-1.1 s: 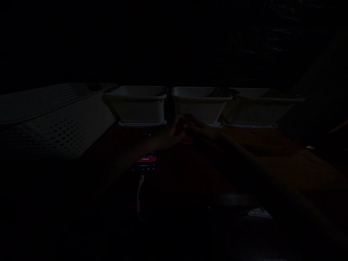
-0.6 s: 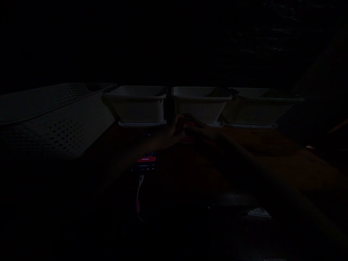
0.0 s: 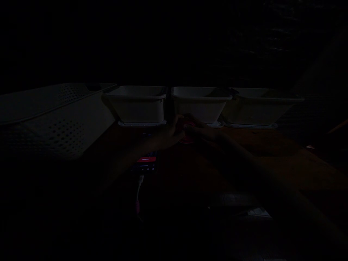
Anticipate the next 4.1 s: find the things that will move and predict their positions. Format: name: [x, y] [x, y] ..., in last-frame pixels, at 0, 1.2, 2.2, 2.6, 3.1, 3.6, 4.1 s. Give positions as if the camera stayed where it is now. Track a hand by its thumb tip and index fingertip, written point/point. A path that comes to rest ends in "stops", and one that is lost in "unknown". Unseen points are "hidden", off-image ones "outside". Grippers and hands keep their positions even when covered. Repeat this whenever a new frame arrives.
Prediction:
red patterned deck of cards: [187, 131] [187, 131] [188, 131] [187, 131] [187, 130] [185, 124] [184, 124]
left hand: [185, 133]/[185, 119] [184, 133]/[186, 119] [185, 133]/[186, 119] [185, 133]/[185, 119] [185, 133]/[186, 119] [182, 126]/[182, 117] [187, 133]/[182, 119]

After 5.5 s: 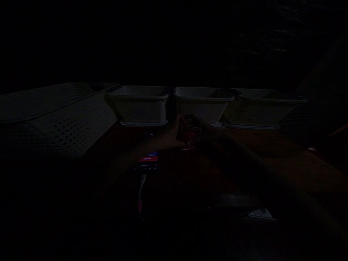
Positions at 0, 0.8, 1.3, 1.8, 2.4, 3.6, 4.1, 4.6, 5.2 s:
right hand: [190, 145]/[183, 120] [194, 146]/[185, 112] [193, 147]/[184, 112] [192, 147]/[185, 110] [193, 145]/[186, 112] [193, 146]/[184, 115] stops

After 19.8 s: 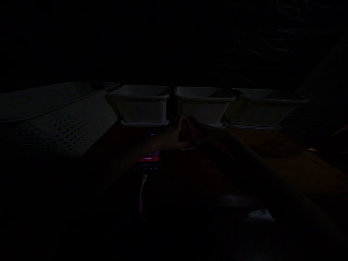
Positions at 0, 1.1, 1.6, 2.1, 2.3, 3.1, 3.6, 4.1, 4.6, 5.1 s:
red patterned deck of cards: [188, 133] [188, 133] [188, 133] [188, 133] [189, 133] [188, 133] [189, 132] [190, 121] [193, 122] [193, 123]
left hand: [192, 145]/[191, 123] [192, 146]/[191, 122] [192, 145]/[191, 123] [193, 145]/[191, 122] [193, 145]/[191, 122] [193, 145]/[191, 121] [193, 144]/[192, 122] [188, 133]/[194, 112] [189, 147]/[198, 116] [192, 134]/[198, 117]
right hand: [194, 147]/[182, 118] [194, 147]/[183, 118] [194, 147]/[182, 118] [194, 147]/[182, 118] [194, 147]/[182, 117] [194, 147]/[182, 118] [193, 146]/[183, 117] [193, 122]/[188, 103] [188, 129]/[190, 105] [187, 134]/[190, 104]

